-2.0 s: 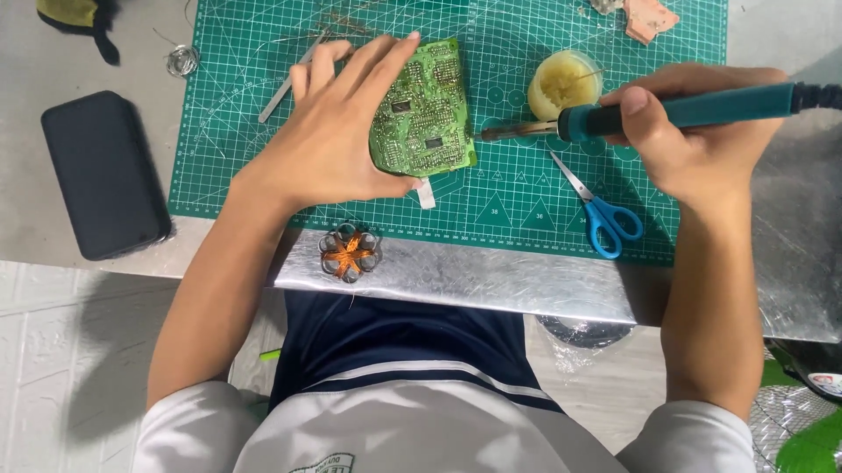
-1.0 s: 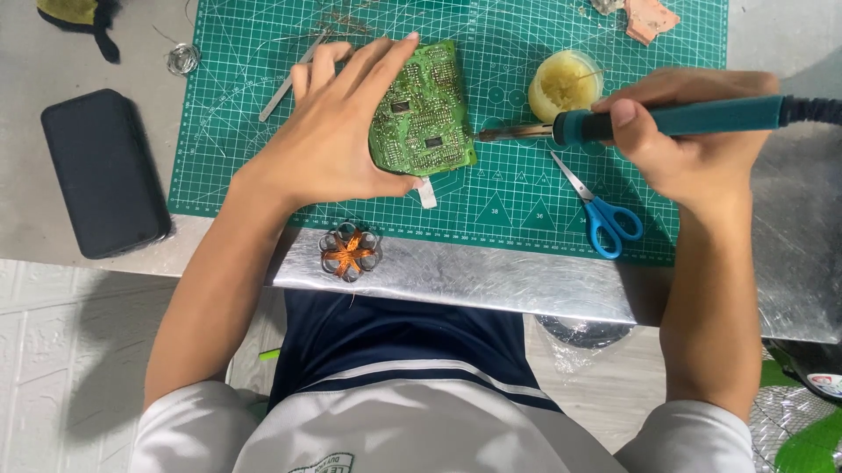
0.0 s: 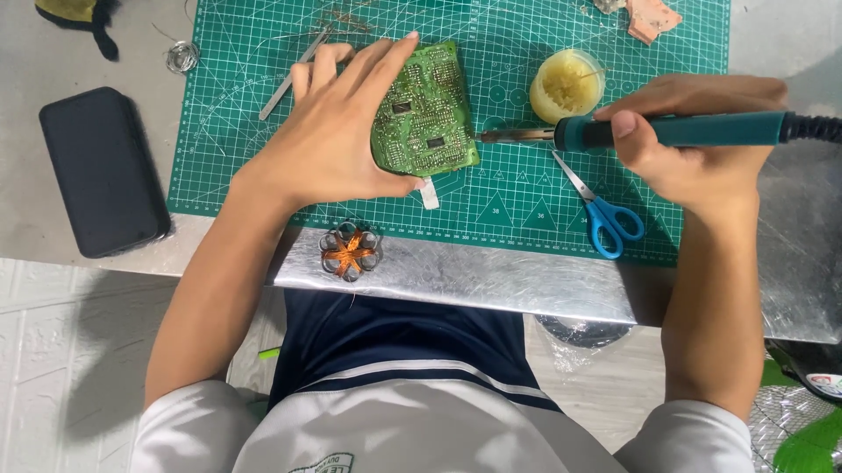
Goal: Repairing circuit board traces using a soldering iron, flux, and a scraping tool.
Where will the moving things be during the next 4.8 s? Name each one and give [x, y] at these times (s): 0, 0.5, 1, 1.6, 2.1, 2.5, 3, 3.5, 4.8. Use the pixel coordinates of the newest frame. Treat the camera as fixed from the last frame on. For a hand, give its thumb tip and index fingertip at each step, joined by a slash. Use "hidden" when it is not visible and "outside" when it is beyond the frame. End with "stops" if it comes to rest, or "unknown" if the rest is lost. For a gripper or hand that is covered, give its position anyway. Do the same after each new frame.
teal soldering iron: [631, 133] [632, 133] [631, 131] [632, 132] [630, 133] [626, 144] [619, 152] [620, 153] [643, 139]
left hand: [419, 190]/[414, 39] [420, 192]/[413, 38] [420, 190]/[413, 40] [420, 192]/[414, 39] [421, 191]/[413, 40] [420, 191]/[412, 40] [418, 184]/[406, 36] [419, 190]/[412, 39] [414, 184]/[433, 51]
right hand: [610, 109]/[607, 116] [614, 109]/[605, 116] [613, 108]/[608, 116] [616, 107]/[610, 112] [612, 110]/[609, 116] [595, 137]/[597, 135] [588, 155]/[592, 141] [590, 157]/[587, 154] [629, 105]/[627, 135]

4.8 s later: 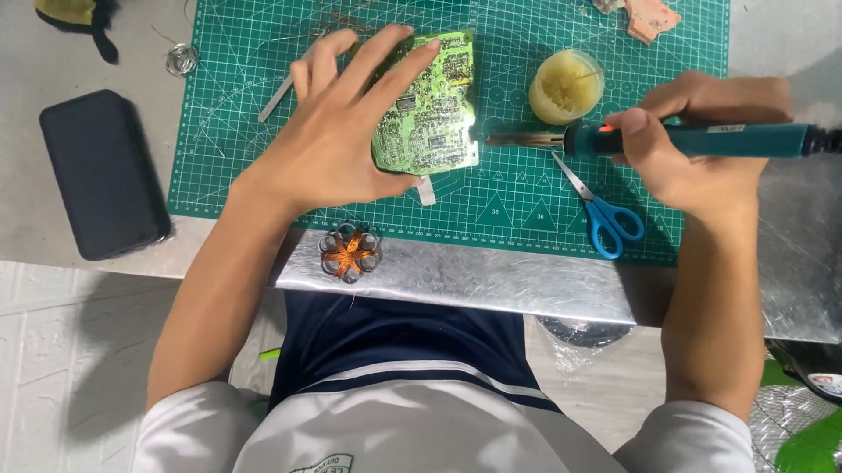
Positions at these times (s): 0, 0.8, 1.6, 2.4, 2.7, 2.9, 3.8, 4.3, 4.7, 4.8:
teal soldering iron: [642, 139] [640, 142] [631, 157] [616, 79] [623, 65] [632, 68] [623, 79] [607, 87] [602, 71] [606, 83]
left hand: [413, 185]/[432, 52] [414, 183]/[429, 50] [414, 186]/[427, 50] [416, 189]/[410, 41] stops
right hand: [628, 105]/[626, 136] [625, 110]/[625, 132] [606, 131]/[619, 155] [553, 75]/[589, 101] [599, 22]/[606, 68] [613, 26]/[608, 63] [596, 47]/[608, 69] [565, 78]/[577, 87] [542, 78]/[567, 79] [553, 94]/[571, 82]

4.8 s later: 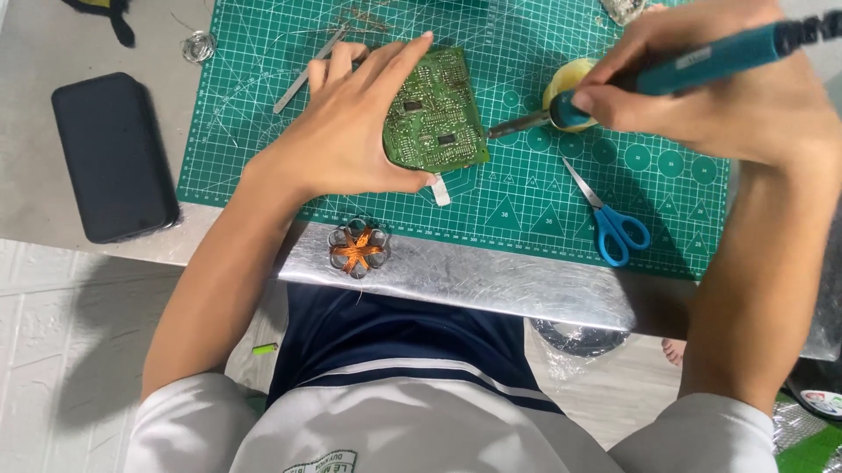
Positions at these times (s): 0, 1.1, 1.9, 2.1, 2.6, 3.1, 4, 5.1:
small green and brown circuit board: [435, 110] [433, 102] [432, 74] [438, 77] [458, 87] [452, 86] [438, 86] [440, 94]
teal soldering iron: [628, 89] [696, 76] [822, 82] [817, 81] [814, 78] [725, 121] [729, 120] [705, 127]
left hand: [431, 186]/[428, 38] [432, 172]/[415, 18] [324, 61]/[468, 62] [340, 64]/[474, 55] [439, 181]/outside [440, 173]/[447, 29] [392, 63]/[473, 95] [397, 88]/[453, 39]
right hand: [575, 97]/[592, 87] [710, 29]/[713, 58] outside/[826, 65] outside/[819, 67] outside [753, 73]/[746, 95] [758, 122]/[725, 90] [704, 134]/[698, 103]

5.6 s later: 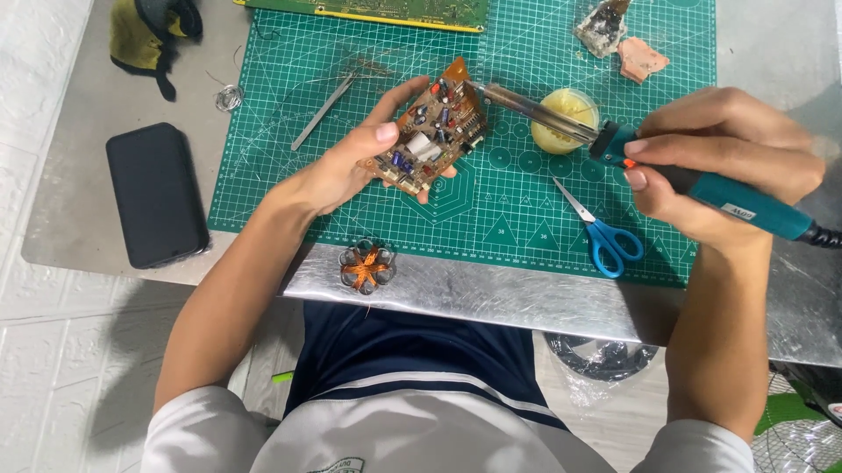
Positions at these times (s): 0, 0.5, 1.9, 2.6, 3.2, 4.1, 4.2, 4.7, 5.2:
teal soldering iron: [645, 158] [673, 148] [743, 138] [632, 158] [624, 157] stops
left hand: [396, 133]/[432, 79] [375, 104]/[453, 109] [436, 197]/[422, 66] [429, 204]/[437, 80] stops
right hand: [628, 173]/[632, 154] [674, 153]/[669, 127] [803, 109]/[784, 116] [613, 133]/[609, 144] [601, 135]/[595, 144] [599, 137]/[592, 143] [599, 136]/[593, 144] [594, 138]/[589, 147] [597, 138]/[594, 153]

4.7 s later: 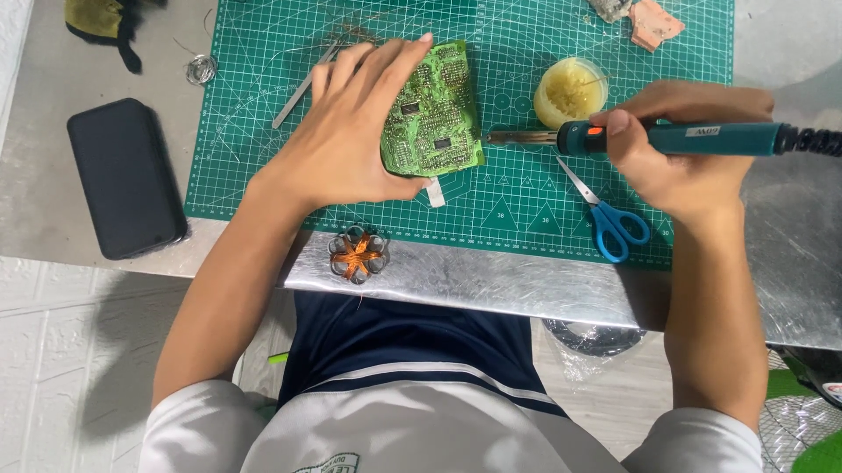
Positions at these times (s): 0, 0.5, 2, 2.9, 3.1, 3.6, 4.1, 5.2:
teal soldering iron: [633, 138] [634, 140] [630, 121] [630, 126] [630, 126] [620, 148] [619, 131] [642, 123]
right hand: [608, 114]/[600, 123] [612, 114]/[606, 130] [615, 94]/[605, 108] [611, 100]/[599, 108] [609, 102]/[601, 108] [581, 124]/[590, 140] [584, 109]/[592, 126] [628, 86]/[611, 106]

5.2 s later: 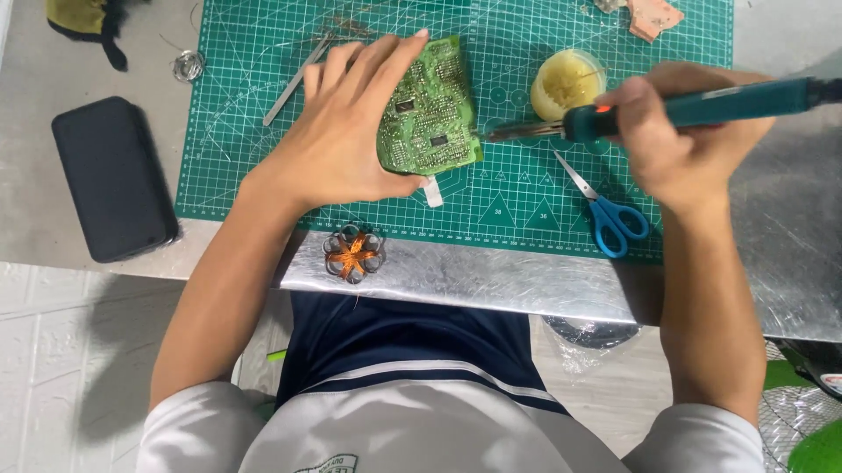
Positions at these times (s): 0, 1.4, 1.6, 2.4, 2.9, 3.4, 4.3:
teal soldering iron: [642, 116] [637, 125] [636, 125] [635, 128] [630, 129] [629, 132] [610, 162]
right hand: [628, 78]/[610, 99] [620, 85]/[638, 117] [618, 85]/[629, 112] [617, 92]/[627, 107] [613, 101]/[651, 85] [610, 103]/[641, 97] [574, 123]/[587, 159]

